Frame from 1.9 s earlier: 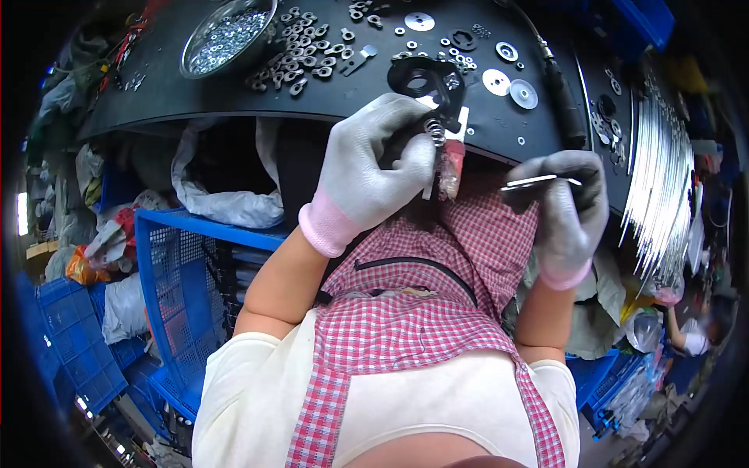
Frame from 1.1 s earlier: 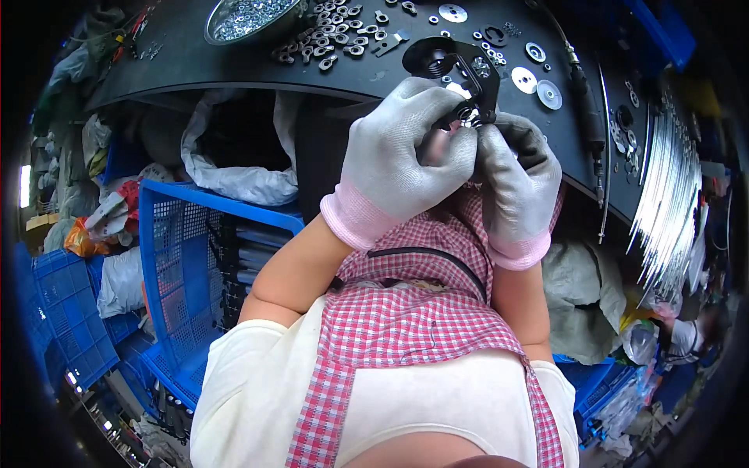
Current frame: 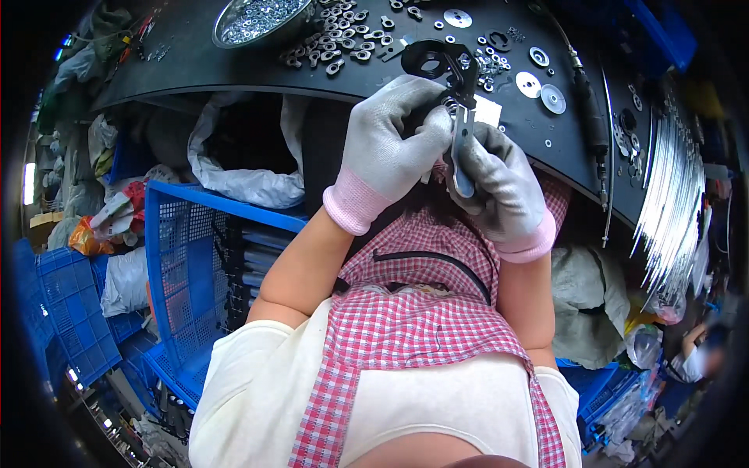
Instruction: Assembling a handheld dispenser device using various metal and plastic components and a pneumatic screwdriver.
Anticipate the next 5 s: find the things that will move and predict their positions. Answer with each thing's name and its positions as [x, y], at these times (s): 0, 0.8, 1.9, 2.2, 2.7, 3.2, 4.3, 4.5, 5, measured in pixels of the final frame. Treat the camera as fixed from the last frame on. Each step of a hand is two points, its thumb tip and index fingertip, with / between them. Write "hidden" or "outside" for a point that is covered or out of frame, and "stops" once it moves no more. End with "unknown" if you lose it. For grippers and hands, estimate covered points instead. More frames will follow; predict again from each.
black dispenser gun frame with handle: [447, 80] [353, 109] [292, 105] [287, 116] [349, 79] [448, 102] [431, 119] [467, 140] [456, 133]
flat metal release lever: [462, 150] [368, 129] [311, 121] [307, 130] [371, 111] [432, 160] [442, 147] [471, 172] [463, 169]
left hand: [435, 107]/[447, 101] [384, 180]/[370, 123] [307, 143]/[293, 106] [307, 153]/[281, 111] [364, 137]/[322, 47] [421, 162]/[414, 89] [424, 160]/[411, 121] [448, 176]/[455, 144] [440, 178]/[443, 134]
right hand: [471, 132]/[455, 151] [367, 139]/[376, 147] [402, 20]/[373, 15] [390, 25]/[370, 24] [373, 81]/[371, 70] [436, 96]/[457, 61] [647, 157]/[656, 161] [640, 152]/[647, 153] [654, 157]/[657, 156]

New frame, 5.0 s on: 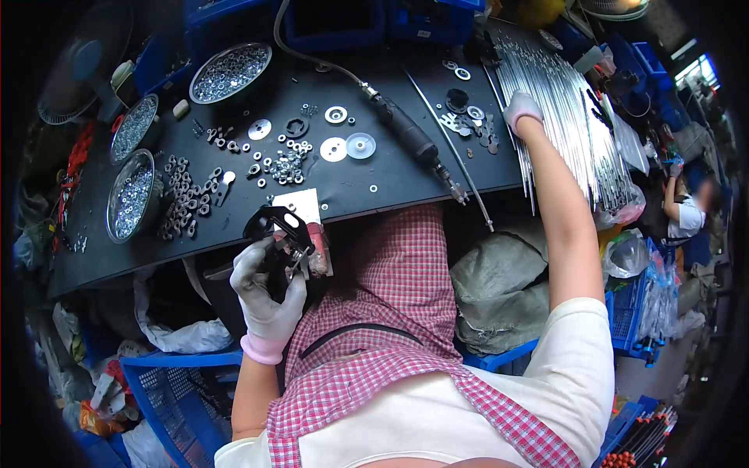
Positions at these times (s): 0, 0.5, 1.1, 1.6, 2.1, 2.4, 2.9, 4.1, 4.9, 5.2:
black dispenser gun frame with handle: [279, 240] [279, 250] [331, 224] [337, 240] [334, 242] [328, 246] [323, 245] [325, 250] [337, 258] [339, 257]
long steel rod: hidden [526, 164] [378, 181] [349, 196] [358, 203] [367, 204] [377, 225] [379, 238] [389, 250] [396, 251]
left hand: [294, 277]/[259, 253] [297, 284]/[253, 269] [330, 273]/[308, 265] [340, 283]/[315, 279] [344, 285]/[317, 287] [345, 286]/[313, 292] [341, 287]/[309, 286] [331, 291]/[315, 286] [336, 301]/[328, 293] [338, 301]/[325, 295]
right hand: [513, 106]/[516, 103] [517, 124]/[510, 136] [338, 242]/[359, 200] [322, 258]/[337, 221] [325, 254]/[342, 221] [327, 257]/[345, 231] [333, 259]/[347, 240] [336, 259]/[350, 243] [339, 277]/[362, 256] [350, 274]/[371, 252]

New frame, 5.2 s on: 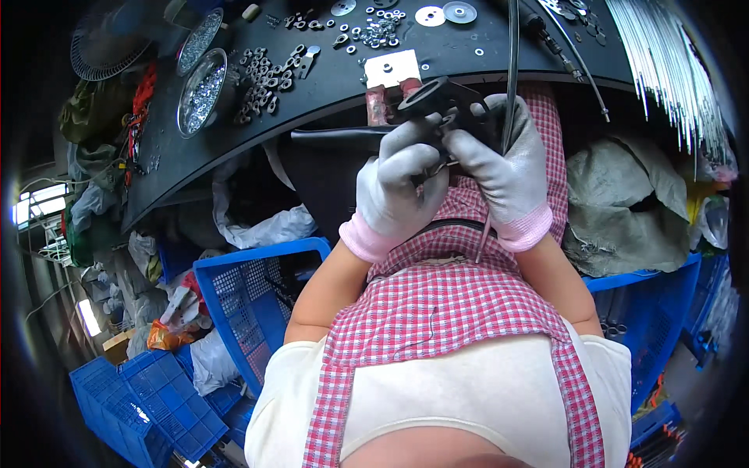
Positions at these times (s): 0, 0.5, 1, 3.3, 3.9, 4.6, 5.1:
black dispenser gun frame with handle: [442, 110] [366, 156] [378, 171] [248, 185] [265, 189] [326, 188] [312, 192]
silver coil spring: hidden [319, 153] [332, 162] [203, 188] [222, 193] [278, 184] [265, 179]
flat metal release lever: hidden [311, 160] [326, 177] [207, 204] [225, 213] [275, 200] [268, 208]
long steel rod: [510, 105] [593, 36] [556, 79] outside [559, 45] [539, 70] [468, 87]
small dark compression spring: [449, 118] [386, 113] [405, 129] hidden hidden hidden hidden
left hand: [439, 170]/[425, 151] [298, 212]/[353, 125] [309, 211]/[363, 119] [215, 230]/[255, 135] [222, 224]/[276, 137] [270, 222]/[302, 146] [257, 230]/[306, 165]
right hand: [457, 127]/[480, 107] [653, 54]/[633, 32] [619, 69]/[592, 43] unknown

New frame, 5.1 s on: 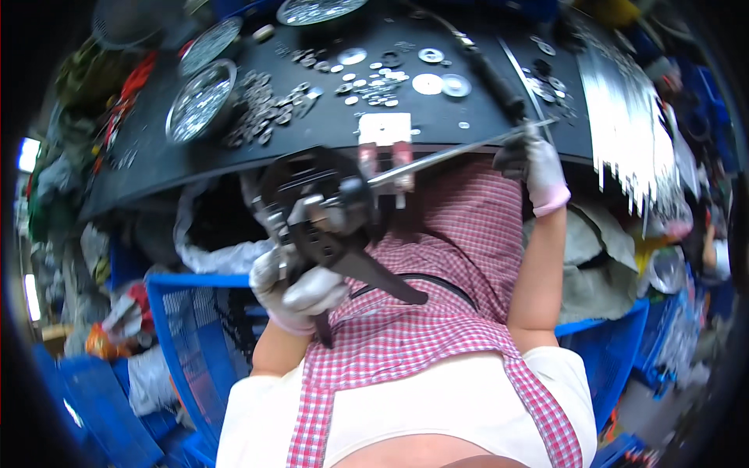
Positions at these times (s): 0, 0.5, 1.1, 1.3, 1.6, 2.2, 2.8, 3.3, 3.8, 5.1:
black dispenser gun frame with handle: [322, 228] [384, 202] [408, 205] [403, 207] [402, 216] [403, 213] [408, 218] [396, 218] [412, 209] [653, 222]
silver coil spring: [289, 206] [280, 198] [317, 198] [328, 198] [349, 202] [360, 197] [360, 205] hidden hidden hidden
flat metal release lever: [276, 234] [273, 209] [307, 209] [319, 205] [342, 203] [352, 201] [352, 211] [341, 209] [367, 201] hidden
long steel rod: [451, 153] [503, 160] [523, 190] [512, 202] [507, 205] [492, 216] [485, 208] [474, 206] [324, 183] [531, 199]
left hand: [258, 253]/[322, 202] [256, 252]/[319, 181] [275, 238]/[344, 184] [294, 218]/[359, 194] [329, 211]/[387, 223] [339, 201]/[397, 216] [338, 209]/[393, 216] [326, 211]/[385, 211] [334, 199]/[392, 216] [388, 285]/[421, 281]
right hand: [528, 128]/[521, 140] [499, 163]/[490, 128] [512, 207]/[493, 175] [508, 228]/[490, 198] [509, 226]/[483, 199] [484, 237]/[464, 211] [480, 230]/[457, 211] [478, 226]/[474, 220] [465, 207]/[460, 199] [640, 142]/[600, 95]

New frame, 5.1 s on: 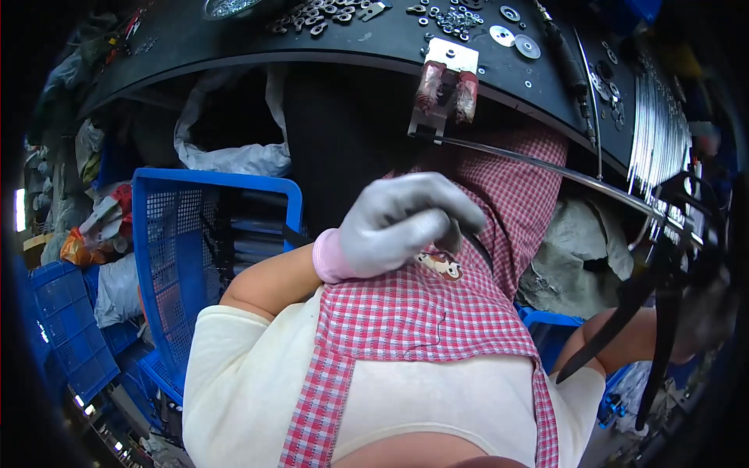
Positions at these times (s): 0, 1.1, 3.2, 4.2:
black dispenser gun frame with handle: [679, 240] [436, 113] [442, 115] [442, 115]
long steel rod: [573, 175] hidden [447, 96] [447, 96]
left hand: [435, 209]/[473, 214] [148, 134]/[193, 71] [134, 222]/[130, 217] outside
right hand: [697, 161]/[671, 108] [471, 71]/[485, 75] [611, 305]/[611, 310] [584, 190]/[584, 188]

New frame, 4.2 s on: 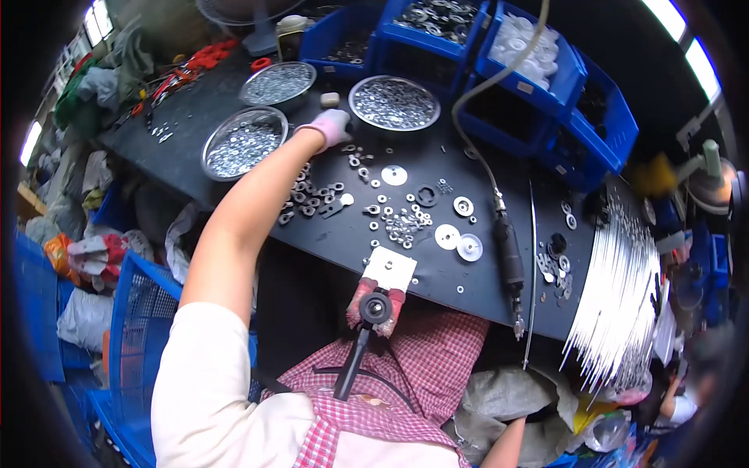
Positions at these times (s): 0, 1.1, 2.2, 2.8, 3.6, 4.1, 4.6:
black plastic disc: hidden hidden hidden hidden [482, 134] [462, 176] [462, 176]
left hand: [346, 139]/[344, 124] [380, 325]/[389, 297] [368, 320]/[381, 322] [368, 319]/[383, 321] [369, 320]/[383, 319] [371, 315]/[386, 313] [379, 289]/[395, 294]
right hand: [533, 343]/[535, 341] [551, 418]/[564, 410] [485, 116]/[506, 96] [486, 117]/[494, 97] [488, 125]/[491, 125] [511, 151]/[518, 145] [545, 193]/[545, 180]

